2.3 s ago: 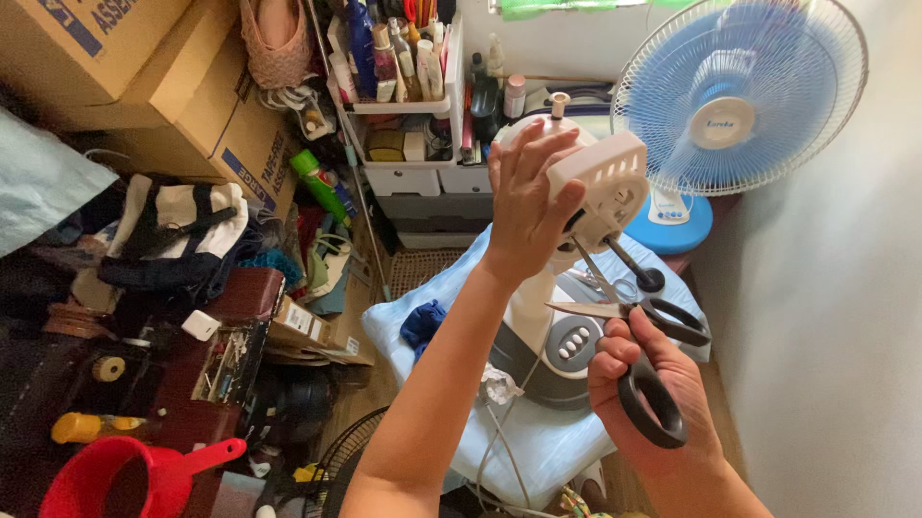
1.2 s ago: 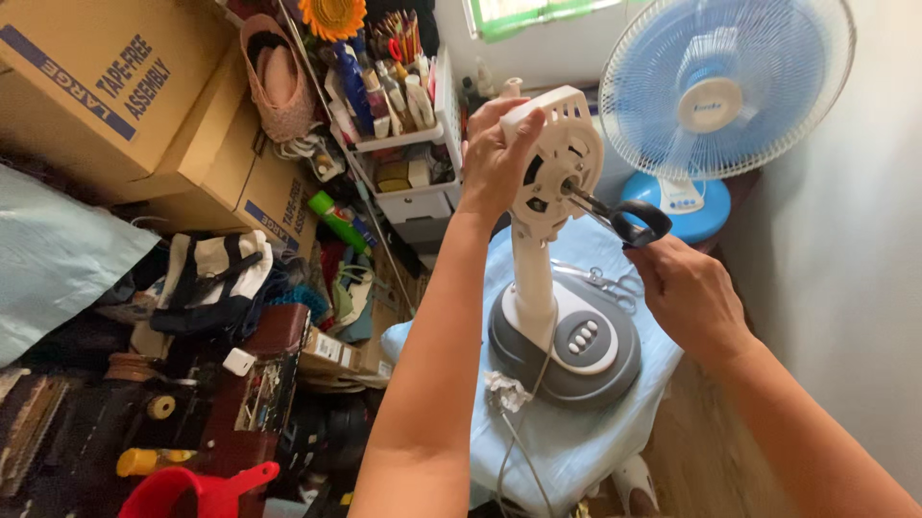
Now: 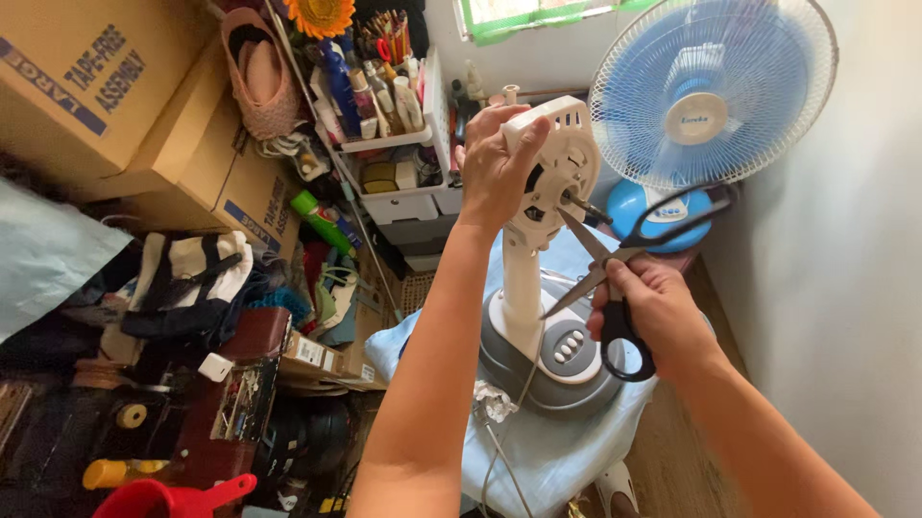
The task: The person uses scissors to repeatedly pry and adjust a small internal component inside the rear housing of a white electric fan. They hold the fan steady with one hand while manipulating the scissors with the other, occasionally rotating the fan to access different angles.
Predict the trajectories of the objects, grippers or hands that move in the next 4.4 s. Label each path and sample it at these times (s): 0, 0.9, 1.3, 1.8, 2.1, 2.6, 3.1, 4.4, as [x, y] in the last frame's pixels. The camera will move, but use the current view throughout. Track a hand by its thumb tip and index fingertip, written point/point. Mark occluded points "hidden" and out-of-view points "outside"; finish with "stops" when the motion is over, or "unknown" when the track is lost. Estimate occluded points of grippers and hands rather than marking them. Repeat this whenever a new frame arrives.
large black-handled scissors: [612, 263] [604, 285] [638, 245] [605, 271] [599, 266] [597, 274] [557, 313] [633, 344]
white bladeless fan with grey base: [530, 259] [527, 267] [526, 266] [519, 266] [518, 266] [515, 262] [501, 263] [546, 269]
left hand: [544, 128]/[545, 132] [533, 141]/[535, 141] [536, 145]/[537, 143] [538, 144]/[534, 140] [533, 147]/[535, 145] [533, 145]/[536, 143] [530, 148]/[530, 138] [537, 152]/[535, 146]
right hand: [614, 262]/[607, 285] [597, 307]/[597, 266] [650, 263]/[654, 258] [605, 274]/[600, 267] [614, 286]/[619, 280] [600, 284]/[599, 284] [563, 297]/[562, 306] [617, 345]/[622, 327]

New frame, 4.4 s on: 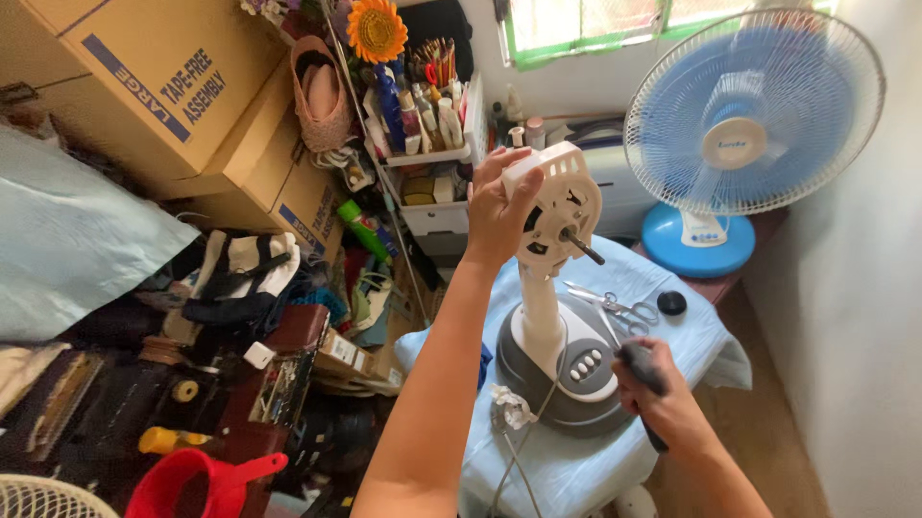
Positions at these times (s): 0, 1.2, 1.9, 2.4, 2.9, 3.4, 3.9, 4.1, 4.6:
large black-handled scissors: [635, 366] [627, 297] [624, 300] [609, 297] [606, 321] [627, 314] [640, 285] [646, 286] [601, 310]
right hand: [619, 365]/[626, 348] [617, 309]/[615, 306] [613, 311]/[611, 304] [602, 299]/[599, 307] [623, 305]/[610, 317] [623, 331]/[634, 321] [643, 313]/[640, 295] [650, 318]/[647, 299] [600, 325]/[610, 325]

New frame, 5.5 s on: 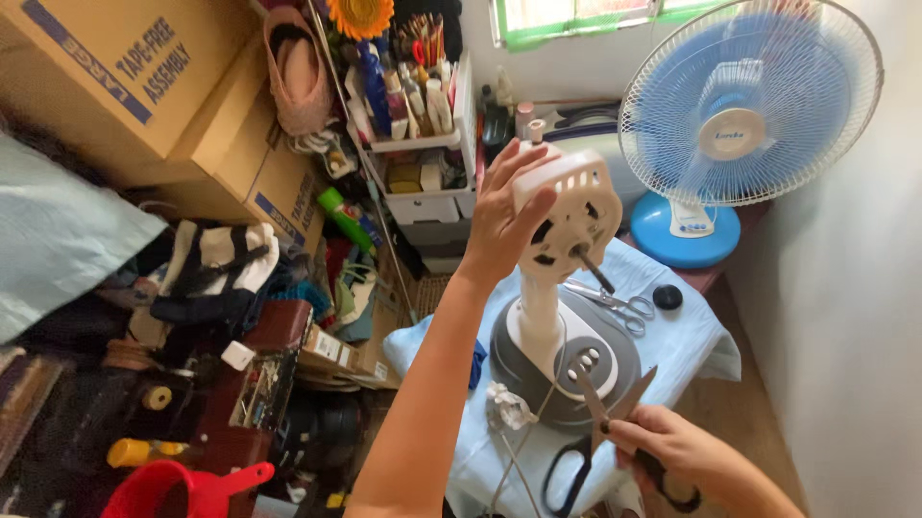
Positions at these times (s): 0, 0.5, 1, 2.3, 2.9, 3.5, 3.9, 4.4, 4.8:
large black-handled scissors: [602, 429] hidden hidden [636, 337] [634, 305] [628, 302] [623, 306] [610, 338] [619, 333]
white bladeless fan with grey base: [547, 288] [587, 287] [584, 288] [551, 296] [542, 289] [539, 287] [542, 288] [551, 290] [542, 291]
left hand: [553, 194]/[556, 165] [556, 230]/[546, 166] [526, 320]/[494, 288] [570, 207]/[540, 150] [559, 171]/[538, 143] [555, 169]/[535, 141] [564, 173]/[543, 144] [565, 178]/[546, 146] [565, 181]/[543, 148]

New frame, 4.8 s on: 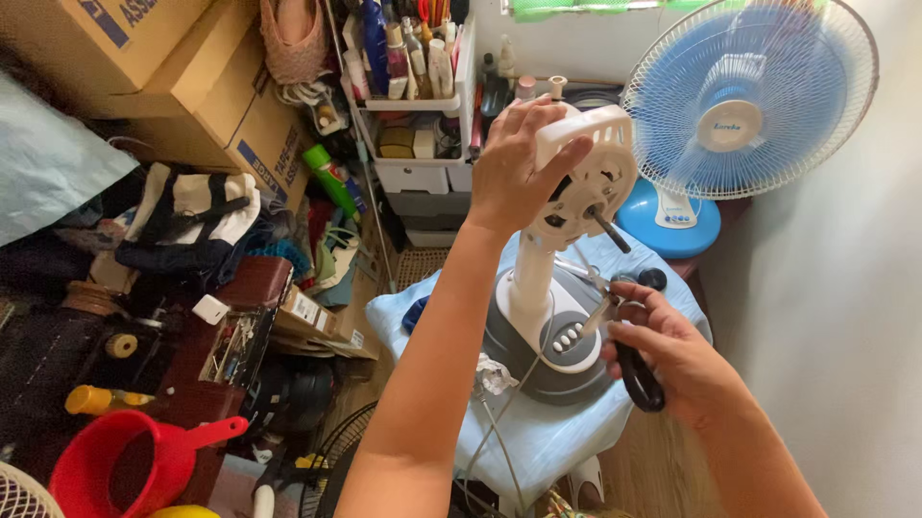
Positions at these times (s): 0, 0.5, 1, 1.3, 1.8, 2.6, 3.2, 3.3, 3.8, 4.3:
large black-handled scissors: [615, 305] [664, 306] [662, 294] [627, 265] [631, 273] [633, 273] [606, 272] [610, 263] [587, 263] [569, 279]
right hand: [616, 322]/[609, 294] [661, 328]/[688, 295] [660, 309]/[709, 281] [647, 286]/[645, 273] [643, 289]/[634, 273] [644, 282]/[632, 266] [600, 281]/[616, 283] [604, 270]/[615, 275] [588, 258]/[594, 270] [558, 281]/[573, 292]

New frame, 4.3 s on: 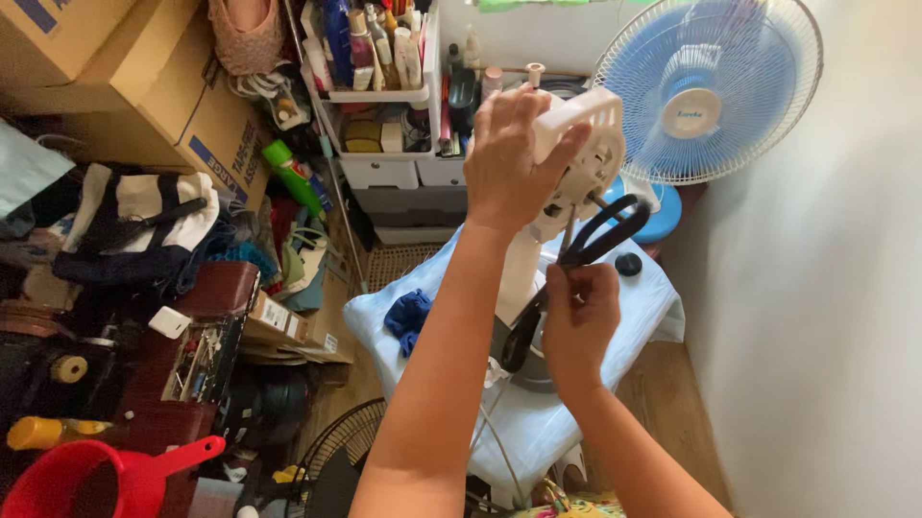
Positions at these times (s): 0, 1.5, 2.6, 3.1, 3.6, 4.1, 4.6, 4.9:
large black-handled scissors: [566, 266] [612, 260] [693, 239] [671, 221] [654, 250] [659, 272] [682, 236] [687, 226]
white bladeless fan with grey base: [530, 252] [537, 247] [564, 240] [557, 241] stops
right hand: [554, 269]/[570, 279] [618, 254]/[622, 267] [699, 253]/[711, 242] [670, 235]/[682, 227] [657, 238]/[657, 242] [671, 255]/[664, 254] [672, 252]/[675, 210] [668, 228]/[679, 213]

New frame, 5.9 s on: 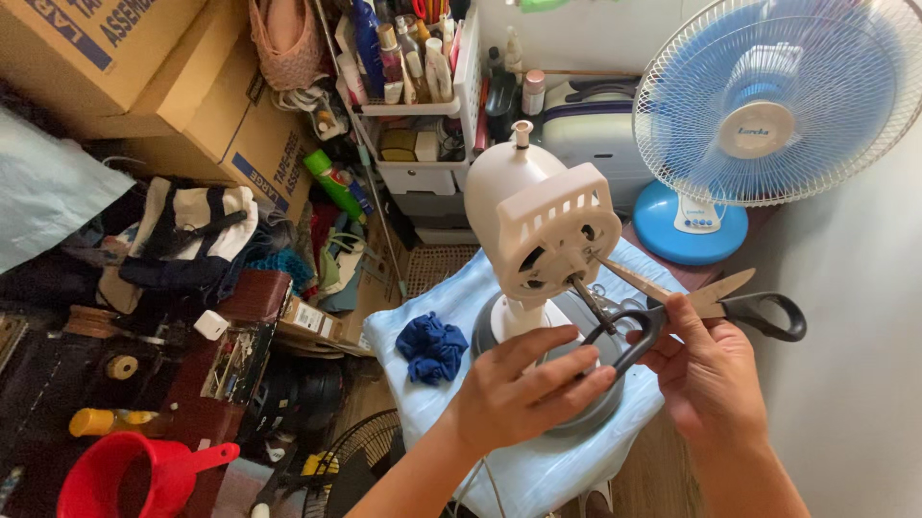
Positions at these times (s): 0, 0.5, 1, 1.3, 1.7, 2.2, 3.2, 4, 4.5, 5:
large black-handled scissors: [674, 309] [672, 293] [668, 292] [679, 291] [693, 322] [689, 329] [690, 334] [687, 311] [684, 311] [648, 322]
left hand: [585, 377]/[605, 372] [589, 378]/[602, 367] [558, 283]/[513, 208] [560, 227]/[540, 181] [565, 231]/[544, 185] [566, 231]/[545, 186] [567, 230]/[546, 187] [562, 229]/[541, 186] [561, 231]/[540, 187] [570, 245]/[539, 180]
right hand: [683, 297]/[661, 305] [687, 332]/[685, 287] [702, 311]/[663, 282] [708, 305]/[669, 282] [722, 352]/[702, 314] [689, 354]/[686, 321] [707, 332]/[696, 340] [675, 322]/[695, 324] [692, 303]/[676, 314] [665, 316]/[649, 316]

